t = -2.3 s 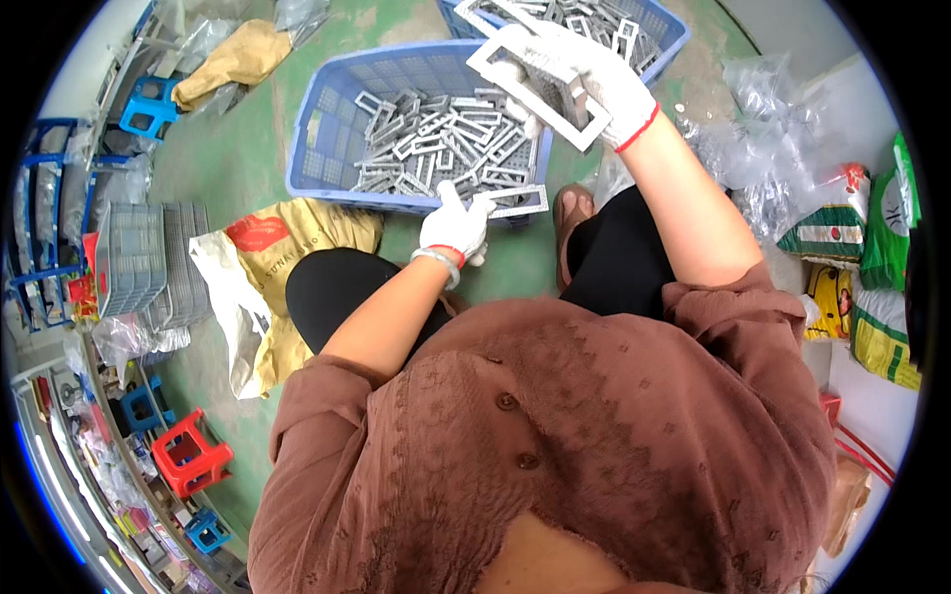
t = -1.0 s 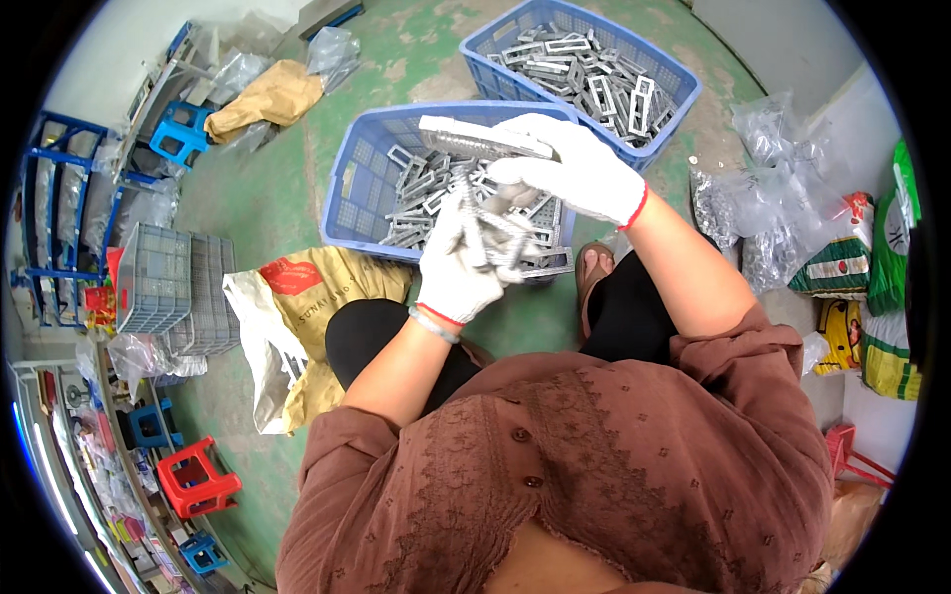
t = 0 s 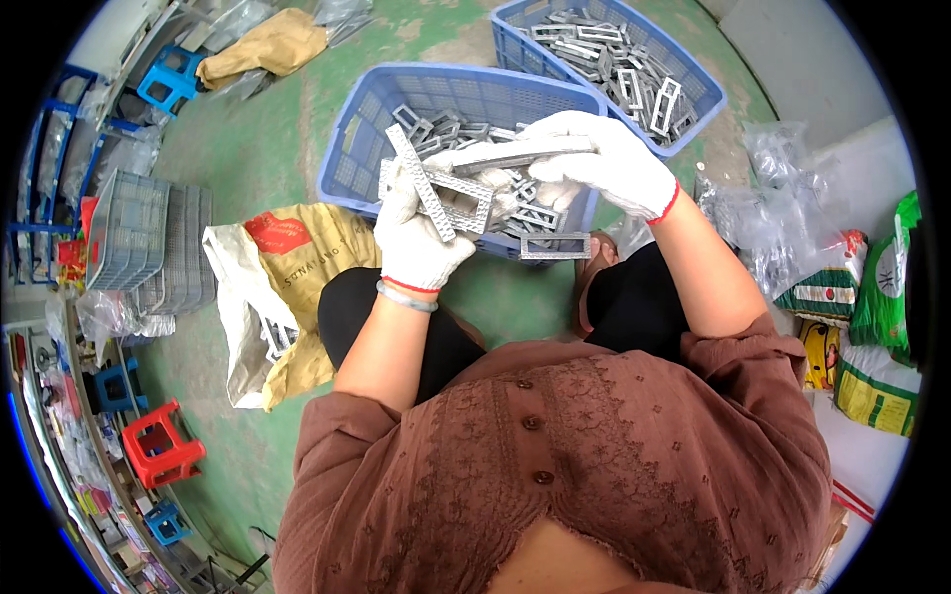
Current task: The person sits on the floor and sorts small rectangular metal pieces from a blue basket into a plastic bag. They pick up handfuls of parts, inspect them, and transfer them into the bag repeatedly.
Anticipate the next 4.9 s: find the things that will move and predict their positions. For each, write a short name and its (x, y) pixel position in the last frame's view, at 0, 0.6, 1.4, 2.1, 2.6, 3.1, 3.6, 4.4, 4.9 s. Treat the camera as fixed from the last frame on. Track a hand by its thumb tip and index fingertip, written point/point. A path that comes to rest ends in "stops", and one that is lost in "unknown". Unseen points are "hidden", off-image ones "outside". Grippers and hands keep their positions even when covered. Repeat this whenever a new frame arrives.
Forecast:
silver rectangular metal frame: (520, 154) (517, 150) (542, 182) (525, 141) (550, 130) (577, 116) (582, 117) (569, 123) (556, 142)
silver rectangular metal frame: (446, 198) (437, 197) (474, 194) (430, 166) (446, 166) (492, 157) (518, 157) (508, 156) (501, 161)
silver rectangular metal frame: (421, 183) (410, 184) (450, 180) (442, 146) (455, 145) (423, 170) (461, 225) (458, 218) (456, 219)
left hand: (393, 169)/(451, 145) (378, 168)/(449, 144) (429, 173)/(476, 150) (469, 176)/(462, 132) (473, 168)/(475, 130) (346, 155)/(394, 129) (478, 185)/(451, 116) (470, 175)/(468, 152) (459, 164)/(472, 159)
right hand: (543, 167)/(524, 142) (552, 175)/(527, 102) (551, 218)/(532, 192) (502, 192)/(501, 124) (529, 167)/(513, 127) (555, 148)/(539, 109) (565, 140)/(548, 123) (555, 115)/(533, 130) (538, 162)/(528, 165)

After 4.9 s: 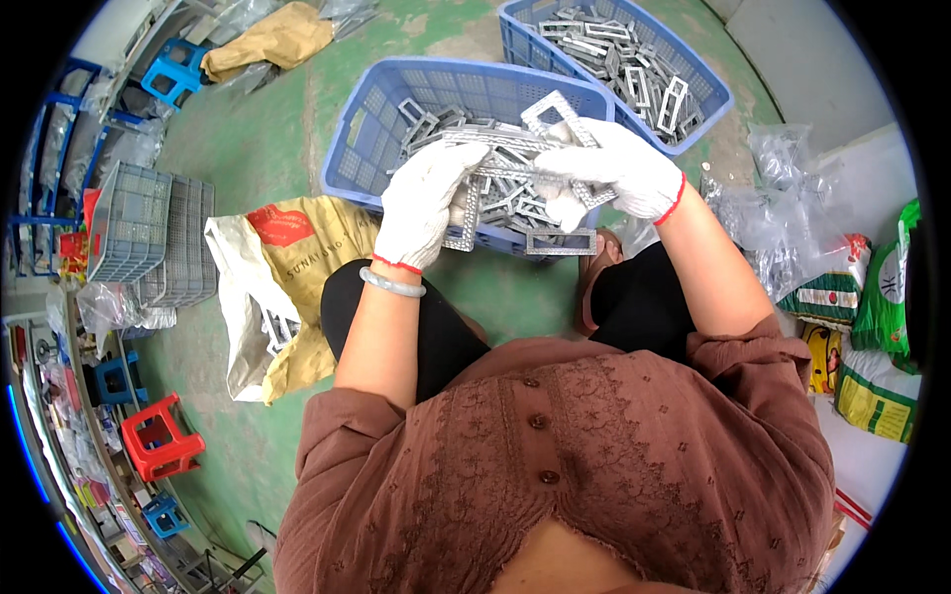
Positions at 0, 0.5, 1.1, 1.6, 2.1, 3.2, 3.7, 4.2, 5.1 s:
silver rectangular metal frame: (565, 137) (578, 137) (568, 145) (586, 122) (601, 124) (608, 121) (228, 286) (253, 322) hidden
silver rectangular metal frame: (508, 154) (526, 123) (516, 116) (537, 84) (568, 74) (566, 99) (250, 322) (254, 329) hidden
silver rectangular metal frame: (462, 212) (460, 168) (463, 156) (489, 148) (496, 151) (542, 218) (555, 236) (550, 235) (540, 233)
left hand: (466, 157)/(479, 152) (439, 149)/(451, 125) (447, 168)/(439, 122) (479, 165)/(492, 132) (488, 173)/(492, 136) (529, 222)/(535, 214) (546, 228)/(542, 214) (569, 240)/(568, 218) (529, 222)/(542, 223)
right hand: (547, 156)/(536, 159) (563, 132)/(538, 146) (558, 121)/(520, 139) (571, 106)/(540, 101) (602, 85)/(562, 88) (596, 106)/(574, 114) (259, 323)/(273, 300) (247, 289)/(235, 290) (575, 183)/(578, 216)

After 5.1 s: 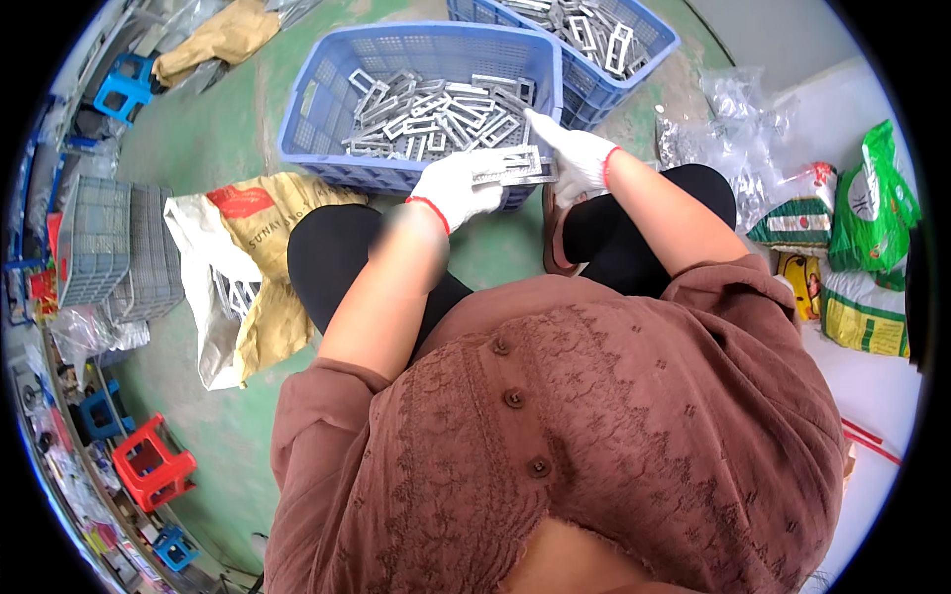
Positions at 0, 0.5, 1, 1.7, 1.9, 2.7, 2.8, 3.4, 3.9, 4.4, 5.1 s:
silver rectangular metal frame: (502, 163) (507, 192) (672, 62) (690, 204) (681, 204) (656, 203) (659, 202) hidden hidden hidden hidden
silver rectangular metal frame: (517, 174) (507, 198) (674, 73) (687, 206) (678, 206) (650, 205) (654, 205) hidden hidden hidden hidden
left hand: (489, 153)/(503, 154) (484, 157)/(491, 166) (399, 103)/(420, 118) (420, 143)/(427, 161) (423, 153)/(427, 168) (434, 150)/(437, 165) (437, 148)/(441, 163) (435, 151)/(440, 163) (433, 153)/(440, 164) (442, 138)/(444, 146) (378, 78)/(386, 83)
right hand: (531, 114)/(538, 153) (507, 199)/(516, 196) (691, 90)/(686, 91) (693, 216)/(703, 208) (681, 216)/(686, 205) (657, 218)/(662, 213) (658, 219)/(664, 216) (666, 189)/(669, 188) (654, 215)/(659, 212) (663, 199)/(673, 212) (509, 115)/(504, 103)

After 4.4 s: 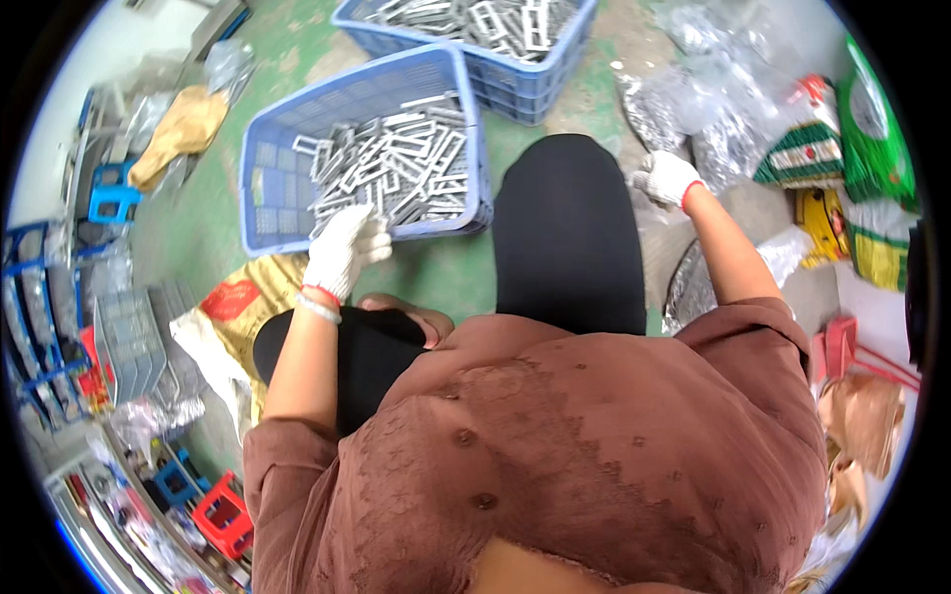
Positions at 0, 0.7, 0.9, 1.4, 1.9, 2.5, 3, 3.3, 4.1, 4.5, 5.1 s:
handful of silver metal frames: hidden hidden hidden (417, 220) (417, 223) (361, 157) (282, 138) (296, 117) (311, 113) (325, 112) (330, 123)
left hand: (362, 210)/(371, 212) (276, 188)/(291, 182) (264, 193)/(279, 183) (264, 191)/(278, 183) (278, 192)/(287, 183) (281, 182)/(293, 177) (325, 191)/(293, 143) (299, 182)/(279, 139) (294, 179)/(245, 135) (311, 171)/(277, 141) (310, 169)/(312, 149)
right hand: (630, 179)/(646, 189) (432, 148)/(426, 134) (435, 204)/(427, 190) (432, 228)/(409, 205) (429, 219)/(424, 211) (367, 163)/(363, 160) (286, 151)/(281, 147) (307, 82)/(287, 86) (344, 28)/(308, 65) (349, 39)/(324, 66) (346, 52)/(334, 79)

